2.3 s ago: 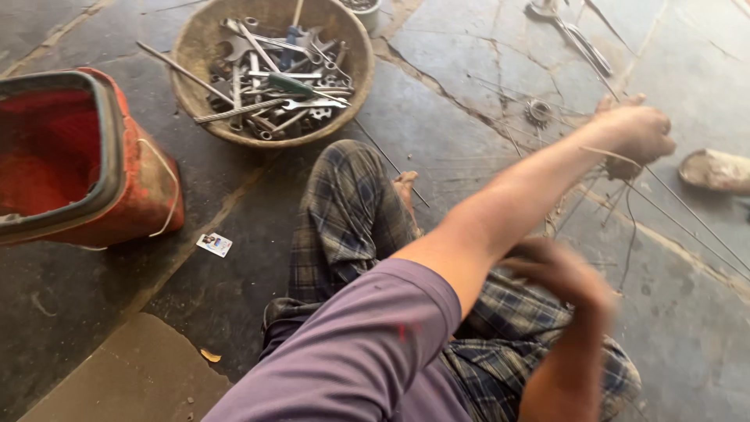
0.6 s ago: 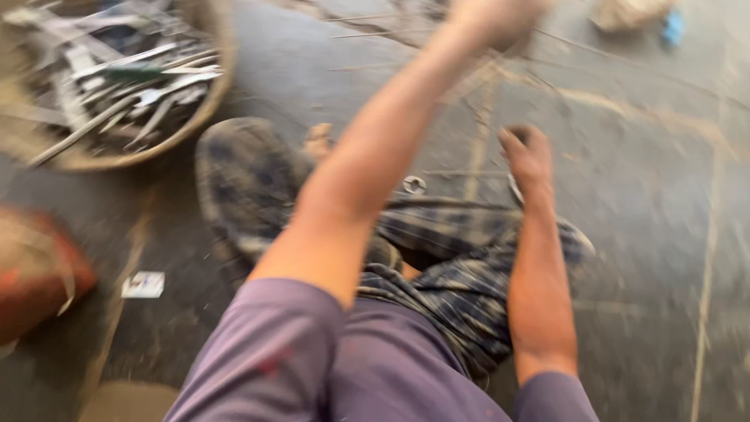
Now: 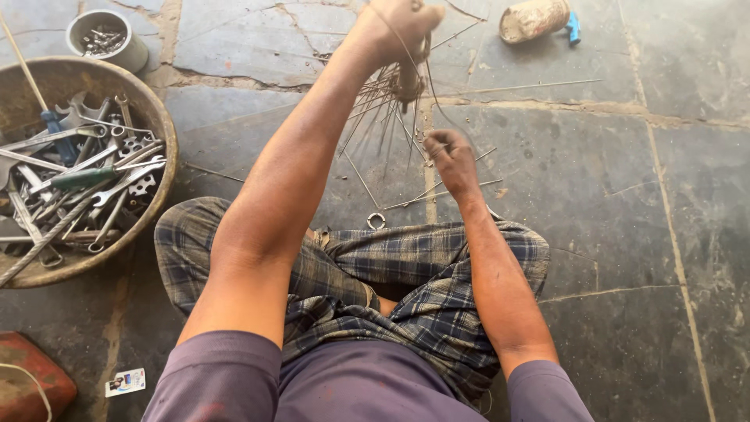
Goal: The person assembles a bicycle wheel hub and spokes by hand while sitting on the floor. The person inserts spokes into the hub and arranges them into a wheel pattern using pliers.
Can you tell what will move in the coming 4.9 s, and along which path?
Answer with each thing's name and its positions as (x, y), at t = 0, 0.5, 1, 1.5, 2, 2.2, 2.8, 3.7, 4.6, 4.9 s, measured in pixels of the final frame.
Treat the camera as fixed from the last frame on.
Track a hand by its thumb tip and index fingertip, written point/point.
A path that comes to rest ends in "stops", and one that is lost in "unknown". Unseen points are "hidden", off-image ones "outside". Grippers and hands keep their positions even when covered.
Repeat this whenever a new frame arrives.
metal wheel hub with spokes: (408, 76) (432, 86) (444, 90) (423, 97) (429, 102) (430, 121) (435, 128) (429, 123) (443, 129) (451, 135)
left hand: (431, 20)/(417, 27) (455, 16)/(438, 44) (470, 27)/(452, 54) (436, 35)/(430, 63) (454, 53)/(438, 74) (464, 74)/(448, 89) (455, 113)/(453, 109) (383, 16)/(373, 3) (461, 94)/(453, 84) (502, 97)/(485, 104)
right hand: (424, 144)/(429, 138) (410, 148)/(416, 146) (423, 145)/(424, 151) (430, 134)/(426, 130) (440, 139)/(423, 156) (447, 140)/(434, 142) (449, 141)/(442, 137) (428, 148)/(443, 126) (427, 155)/(442, 132) (428, 153)/(447, 128)

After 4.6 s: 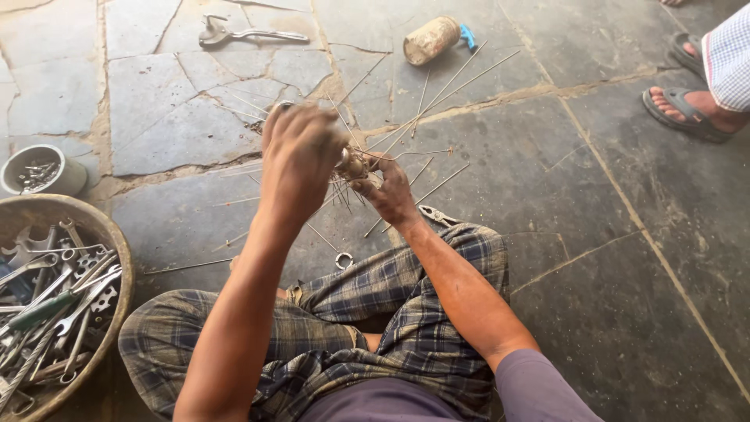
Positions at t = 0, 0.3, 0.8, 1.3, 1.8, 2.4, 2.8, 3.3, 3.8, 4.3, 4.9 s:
metal wheel hub with spokes: (352, 164) (359, 167) (363, 183) (353, 169) (340, 162) (331, 139) (341, 134) (343, 144) (276, 166) (273, 173) (299, 171)
left hand: (343, 134)/(336, 127) (381, 126)/(370, 136) (386, 146)/(356, 160) (375, 154)/(353, 121) (361, 160)/(326, 104) (333, 134)/(306, 113) (359, 140)/(330, 113) (350, 150)/(346, 120) (288, 167)/(269, 129) (292, 184)/(254, 130) (305, 201)/(264, 138)
right hand: (351, 189)/(362, 165) (349, 188)/(363, 160) (348, 187)/(363, 162) (354, 185)/(359, 161) (395, 197)/(393, 193) (400, 184)/(411, 175) (358, 179)/(370, 155) (350, 179)/(348, 173) (331, 201)/(332, 199) (337, 227)/(340, 230) (340, 223)/(337, 226)

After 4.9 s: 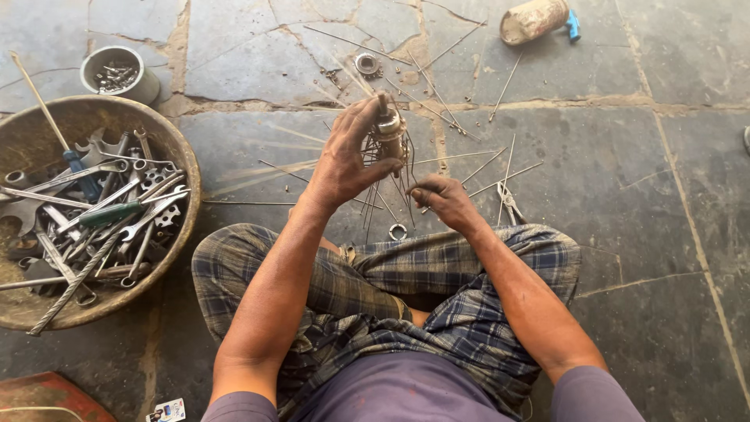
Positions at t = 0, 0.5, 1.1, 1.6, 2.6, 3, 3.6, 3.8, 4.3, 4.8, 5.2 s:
metal wheel hub with spokes: (391, 134) (379, 128) (376, 127) (387, 128) (382, 128) (380, 134) (384, 131) (386, 129) (390, 135) (389, 137) (380, 136)
steel pliers: (510, 203) (510, 203) (510, 203) (510, 203) (510, 203) (510, 203) (510, 203) (510, 203) (501, 196) (493, 190) (490, 192)
left hand: (399, 168)/(380, 92) (386, 140)/(369, 89) (375, 126)/(353, 109) (363, 123)/(364, 114) outside (314, 100)/(292, 84) (366, 147)/(357, 120) (368, 148)/(360, 113) (377, 155)/(365, 112) (375, 154)/(371, 135) (375, 159)/(357, 121)
right hand: (413, 195)/(406, 196) (419, 206)/(416, 208) (421, 190)/(420, 184) (419, 186)/(420, 180) (401, 168)/(409, 166) (403, 169)/(408, 167) (427, 154)/(442, 136) (493, 148)/(514, 151) (481, 194)/(491, 185) (482, 135)/(482, 132) (466, 141)/(471, 142)

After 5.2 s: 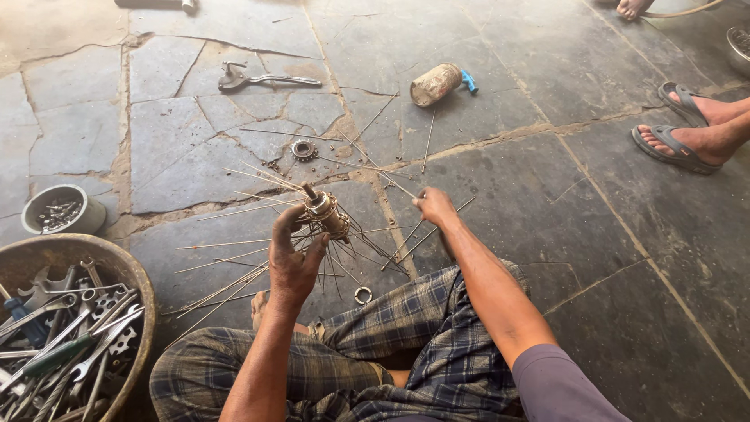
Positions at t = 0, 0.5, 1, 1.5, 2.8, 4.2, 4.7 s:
metal wheel hub with spokes: (328, 216) (329, 219) (335, 218) (332, 205) (294, 213) (276, 224) (269, 219)
steel pliers: (445, 240) (437, 224) (438, 293) (399, 333) (436, 288) (431, 285) (439, 263)
left hand: (328, 236)/(304, 207) (329, 246)/(302, 205) (334, 249)/(307, 207) (333, 238)/(315, 210) (343, 240)/(355, 249) (332, 242)/(347, 250) (322, 237)/(338, 242)
right hand: (413, 199)/(418, 199) (446, 167)/(443, 169) (441, 228)/(425, 235) (410, 353)/(387, 350) (440, 299)/(428, 289) (422, 309)/(421, 294) (446, 303)/(422, 276)

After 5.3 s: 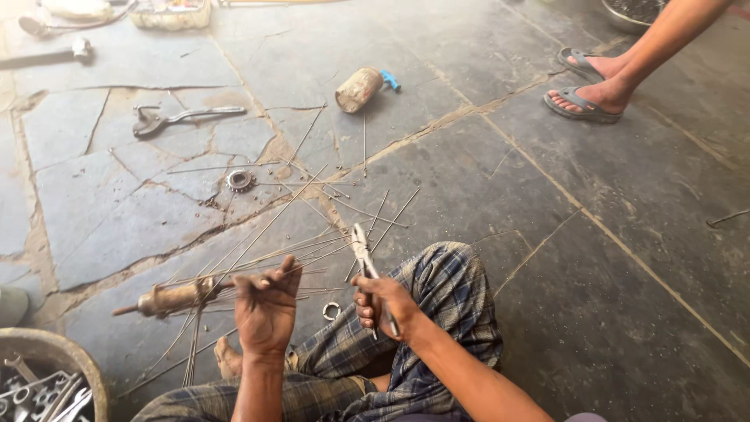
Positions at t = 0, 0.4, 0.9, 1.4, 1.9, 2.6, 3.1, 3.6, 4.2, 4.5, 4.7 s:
metal wheel hub with spokes: (179, 298) (176, 313) (140, 296) (192, 285) (209, 277) stops
steel pliers: (368, 270) (331, 247) (332, 269) (350, 262) (353, 258) (358, 314) (358, 293) (358, 260) (354, 256) (350, 253) (348, 256)
left hand: (235, 277)/(263, 288) (233, 277)/(263, 284) (185, 279)/(217, 284) (240, 270)/(266, 266) (307, 233)/(324, 189) (438, 127)/(515, 66) (411, 168)/(449, 107) (323, 259)/(315, 239) (320, 255)/(310, 244) (319, 255)/(310, 247) (317, 251)/(308, 251)
right hand: (361, 279)/(355, 283) (328, 263)/(343, 252) (336, 293)/(316, 283) (345, 289)/(331, 276) (349, 278)/(338, 269) (339, 287)/(325, 283) (341, 285)/(332, 282) (348, 283)/(338, 272) (346, 280)/(337, 268) (341, 282)/(332, 260) (337, 284)/(336, 253)

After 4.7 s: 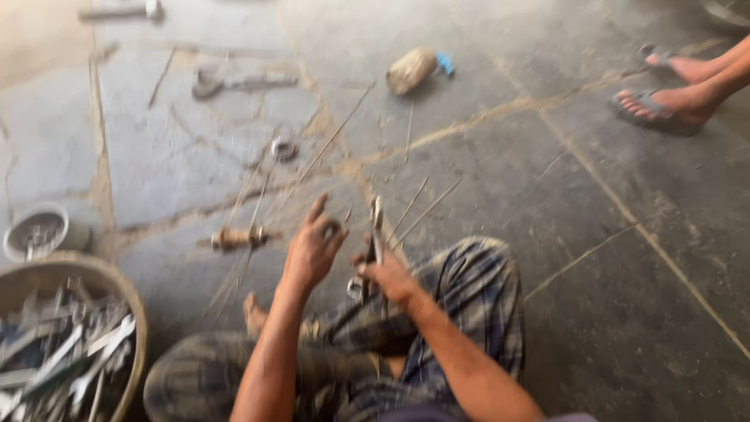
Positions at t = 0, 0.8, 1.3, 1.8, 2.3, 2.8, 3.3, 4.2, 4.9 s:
steel pliers: (375, 240) (377, 248) (377, 234) (365, 240) (369, 236) (365, 242) (375, 231) (380, 237) (365, 206)
left hand: (345, 232)/(337, 231) (343, 239)/(338, 238) (339, 230)/(333, 227) (335, 232)/(334, 223) (336, 234)/(335, 223) (333, 231)/(333, 225) (339, 231)/(335, 229) (346, 233)/(342, 232) (375, 204)/(348, 195)
right hand: (361, 266)/(364, 236) (376, 279)/(363, 240) (370, 260)/(362, 234) (362, 264)/(354, 230) (367, 261)/(360, 235) (365, 262)/(356, 235) (374, 261)/(365, 234) (367, 258)/(360, 236) (354, 213)/(357, 214)

